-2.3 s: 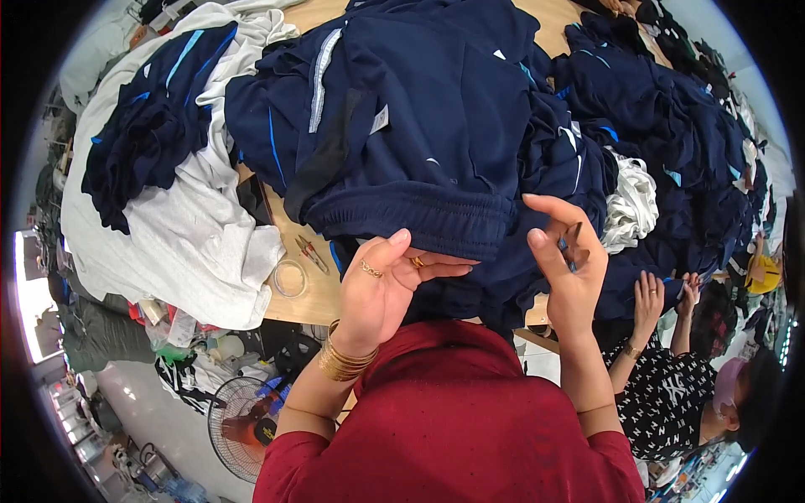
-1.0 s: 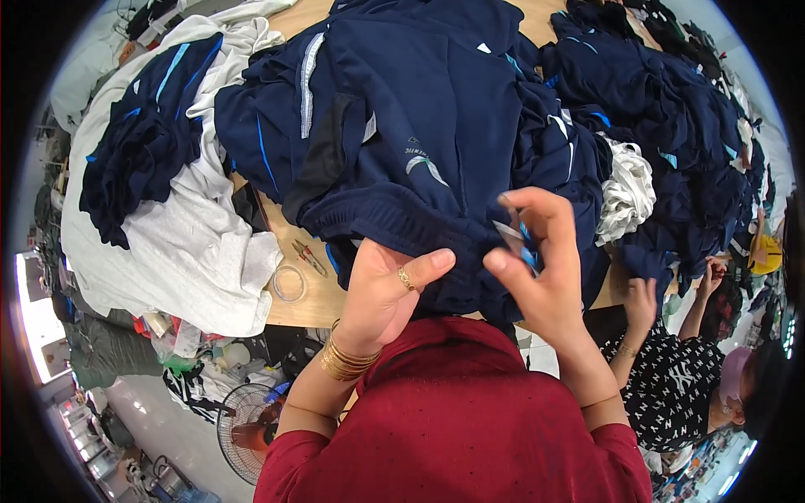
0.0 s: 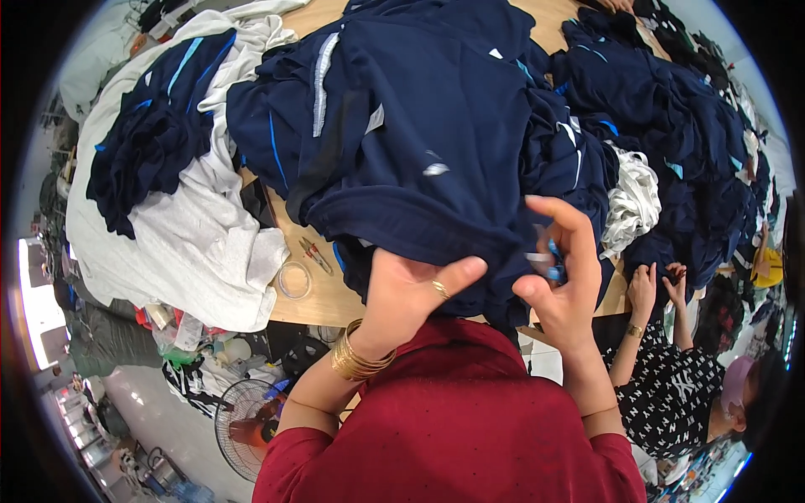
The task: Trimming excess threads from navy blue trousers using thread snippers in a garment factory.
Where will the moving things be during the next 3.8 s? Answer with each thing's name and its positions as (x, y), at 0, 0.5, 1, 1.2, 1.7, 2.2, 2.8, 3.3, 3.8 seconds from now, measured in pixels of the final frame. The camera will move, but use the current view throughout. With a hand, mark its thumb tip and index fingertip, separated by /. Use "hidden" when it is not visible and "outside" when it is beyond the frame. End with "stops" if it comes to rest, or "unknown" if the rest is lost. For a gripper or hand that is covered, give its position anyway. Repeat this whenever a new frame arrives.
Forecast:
navy blue trousers: (425, 157) (417, 164) (414, 168) (397, 163) (418, 162) (446, 175) (464, 203) (470, 276) (464, 248)
blue-handled thread snippers: (551, 260) (576, 243) (584, 241) (614, 236) (507, 253) (573, 225) (650, 224) (640, 203) (676, 181)
left hand: (476, 266)/(455, 203) (312, 209)/(382, 177) (307, 215)/(368, 179) (256, 210)/(281, 176) (369, 193)/(422, 158) (276, 208)/(349, 145) (486, 253)/(399, 258) (269, 281)/(279, 230) (190, 238)/(199, 236)
right hand: (501, 271)/(535, 217) (535, 254)/(537, 251) (552, 247)/(551, 244) (593, 238)/(593, 232) (468, 268)/(487, 179) (519, 242)/(500, 222) (618, 203)/(579, 189) (639, 264)/(625, 218) (648, 196)/(652, 191)

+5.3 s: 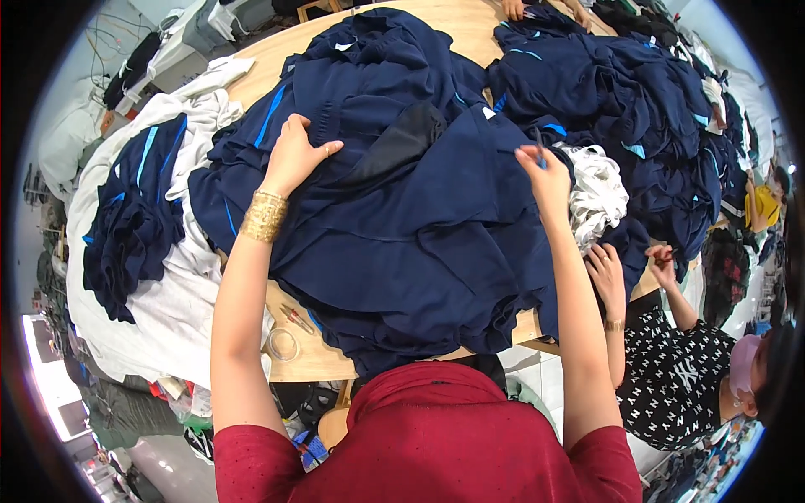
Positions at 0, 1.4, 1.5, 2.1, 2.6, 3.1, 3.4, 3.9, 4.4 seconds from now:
navy blue trousers: (415, 207) (369, 203) (364, 201) (361, 213) (359, 214) (345, 217) (344, 216) (351, 217) (364, 212)
blue-handled thread snippers: (540, 151) (514, 224) (511, 223) (375, 194) (383, 187) (363, 192) (360, 191) (356, 193) (350, 197)
left hand: (339, 140)/(307, 121) (254, 133)/(243, 130) (242, 139)/(221, 128) (318, 203)/(314, 188) (331, 197)/(330, 191) (318, 183)/(323, 183) stops
right hand: (518, 152)/(525, 150) (502, 219)/(508, 220) (497, 219)/(503, 219) (368, 196)/(361, 175) (374, 189)/(376, 177) (351, 199)/(366, 187) (349, 199)/(362, 186) (346, 200)/(363, 191) (338, 206)/(355, 194)

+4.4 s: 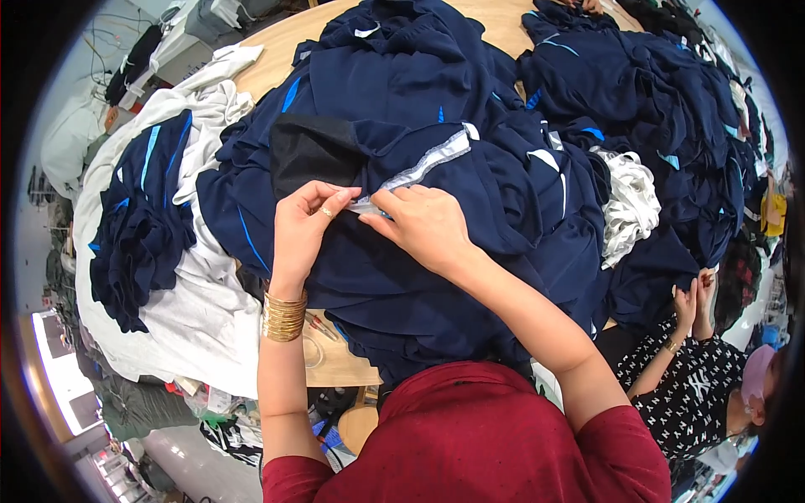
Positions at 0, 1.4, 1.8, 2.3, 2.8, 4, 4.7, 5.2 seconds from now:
navy blue trousers: (396, 226) (417, 219) (433, 210) (459, 223) (446, 221) (316, 129) (420, 235) (427, 234)
blue-handled thread snippers: (380, 209) (510, 134) (515, 138) (527, 149) (589, 130) hidden (593, 261) (592, 260)
left hand: (345, 193)/(350, 195) (381, 121)/(381, 99) (424, 152)/(431, 130) (469, 179)/(475, 155) (411, 167)/(411, 136) (85, 86)/(109, 66) (292, 270)/(295, 271) (293, 270)/(294, 271)
right hand: (367, 219)/(386, 206) (495, 146)/(492, 143) (487, 143)/(493, 150) (496, 158)/(497, 170) (555, 129)/(554, 131) unknown

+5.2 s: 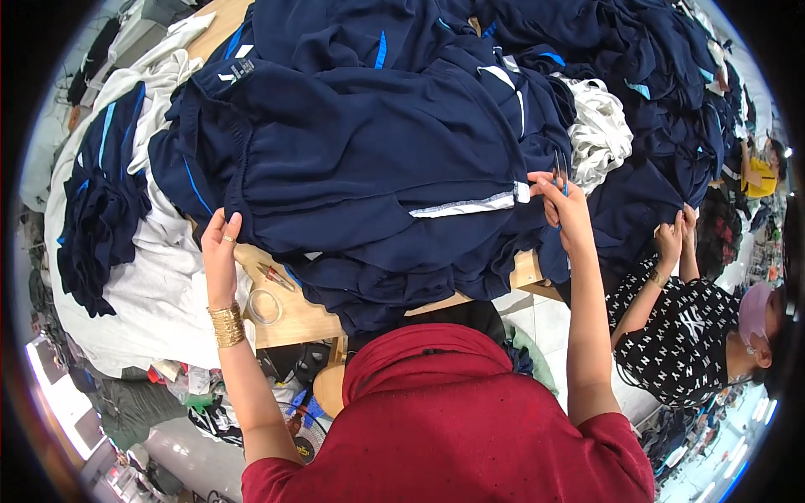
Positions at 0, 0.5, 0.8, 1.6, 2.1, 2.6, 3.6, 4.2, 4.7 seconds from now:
navy blue trousers: (371, 157) (359, 160) (364, 160) (372, 187) (357, 188) (355, 193) (368, 215) (344, 213) (380, 245)
blue-handled thread snippers: (561, 182) (561, 158) (567, 168) (548, 162) (531, 118) (543, 123) (577, 214) (460, 75) (569, 231)
left hand: (237, 213)/(238, 215) (236, 194)/(242, 179) (234, 204)/(241, 188) (258, 264)/(231, 237) (229, 224)/(227, 222) (215, 227)/(219, 212) (292, 327)/(279, 282) (232, 256)/(249, 239) (291, 284)/(256, 253)
right hand: (541, 179)/(532, 178) (537, 157)/(539, 161) (552, 164)/(552, 165) (524, 166)/(520, 164) (507, 117)/(512, 123) (517, 117)/(520, 122) (562, 219)/(563, 223) (430, 84)/(440, 89) (560, 234)/(563, 230)

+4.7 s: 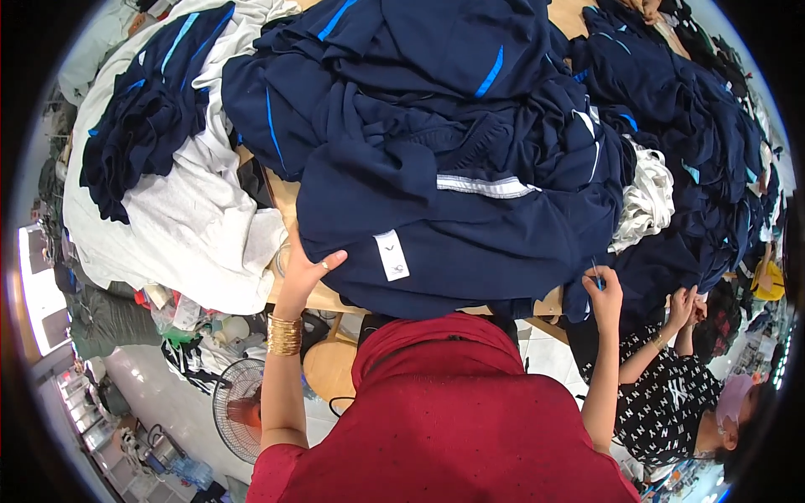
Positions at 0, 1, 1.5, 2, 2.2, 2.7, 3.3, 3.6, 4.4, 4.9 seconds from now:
navy blue trousers: (434, 239) (447, 252) (440, 256) (438, 254) (438, 251) (453, 242) (452, 246) (440, 249) (424, 250) (421, 247)
blue-handled thread snippers: (597, 278) (484, 238) (470, 239) (464, 239) (481, 239) (559, 185) (578, 214) (485, 221) (432, 186) (394, 279)
left hand: (342, 249)/(311, 208) (425, 208)/(419, 204) (437, 213)/(434, 208) (437, 213)/(434, 208) (407, 231)/(399, 232) (385, 172)/(377, 164) (367, 216)/(369, 200) (358, 212)/(360, 196) (372, 211)/(369, 200) (333, 200)/(334, 203)
right hand: (590, 278)/(593, 275) (472, 242)/(478, 226) (459, 244)/(474, 229) (454, 245)/(469, 236) (468, 249)/(481, 228) (547, 188)/(543, 194) (565, 209)/(572, 211) (473, 217)/(472, 201) (414, 201)/(419, 205) (401, 275)/(395, 268)

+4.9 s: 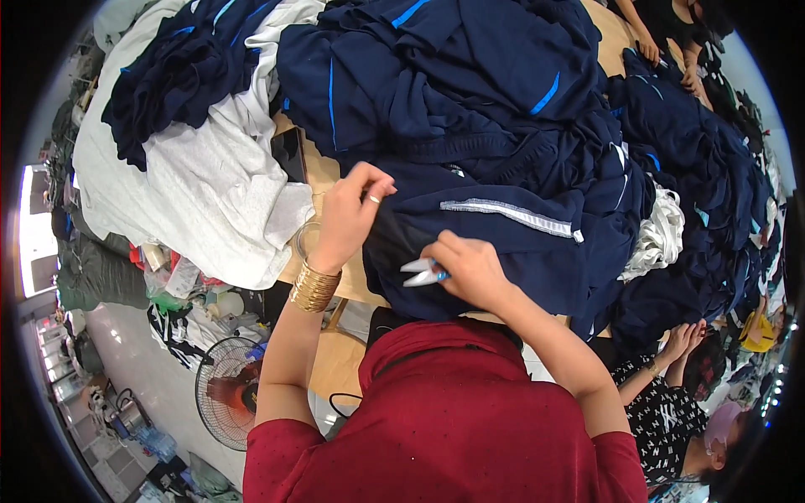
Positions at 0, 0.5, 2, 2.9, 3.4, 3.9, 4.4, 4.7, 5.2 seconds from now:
navy blue trousers: (465, 241) (457, 250) (451, 243) (477, 248) (476, 248) (482, 248) (488, 255) stops
blue-handled thread snippers: (430, 270) (428, 224) (496, 210) (532, 243) (527, 221) (528, 221) (524, 225) (532, 237) (488, 260)
left hand: (387, 179)/(385, 183) (352, 201)/(359, 205) (385, 216)/(372, 206) (432, 227)/(427, 201) (438, 241)/(417, 197) (413, 217)/(412, 179) (467, 248)/(469, 239) (470, 244)/(457, 234) (465, 235)/(450, 234)
right hand: (436, 268)/(434, 260) (415, 226)/(420, 204) (473, 203)/(483, 202) (500, 233)/(502, 210) (488, 219)/(486, 216) (491, 225)/(493, 225) (493, 238)/(491, 244) (500, 239)/(504, 232) (477, 265)/(489, 260)

